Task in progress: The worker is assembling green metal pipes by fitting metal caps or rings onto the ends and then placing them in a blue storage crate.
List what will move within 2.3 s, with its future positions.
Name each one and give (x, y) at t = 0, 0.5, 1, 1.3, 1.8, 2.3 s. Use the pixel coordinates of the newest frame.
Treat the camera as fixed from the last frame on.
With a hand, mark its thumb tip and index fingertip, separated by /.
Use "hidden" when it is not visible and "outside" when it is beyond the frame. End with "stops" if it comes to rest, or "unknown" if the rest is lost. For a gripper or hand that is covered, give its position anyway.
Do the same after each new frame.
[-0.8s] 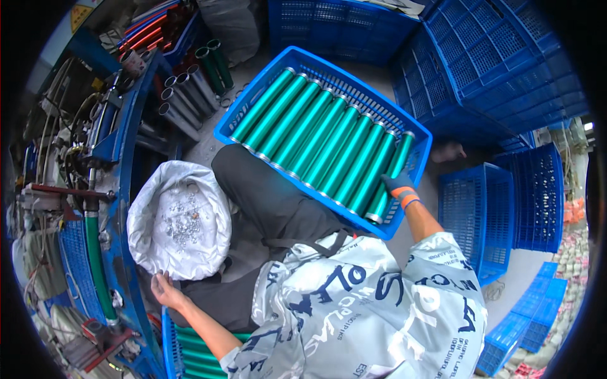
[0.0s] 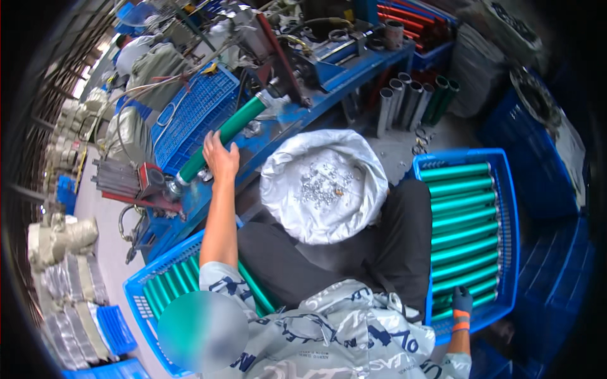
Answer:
green metal pipe with silver end caps: (222, 138) (214, 135) (473, 181) (471, 178) (456, 173) (456, 174)
left hand: (232, 144)/(221, 131) (218, 147)/(205, 131) (383, 207)/(378, 181) (332, 225)/(327, 213) (326, 240)/(320, 230) (301, 218)/(277, 208)
right hand: (451, 292)/(456, 293) (441, 249)/(450, 237) (458, 191)/(457, 178) (475, 168)/(469, 181) (455, 173)/(459, 176) (455, 175)/(460, 173)

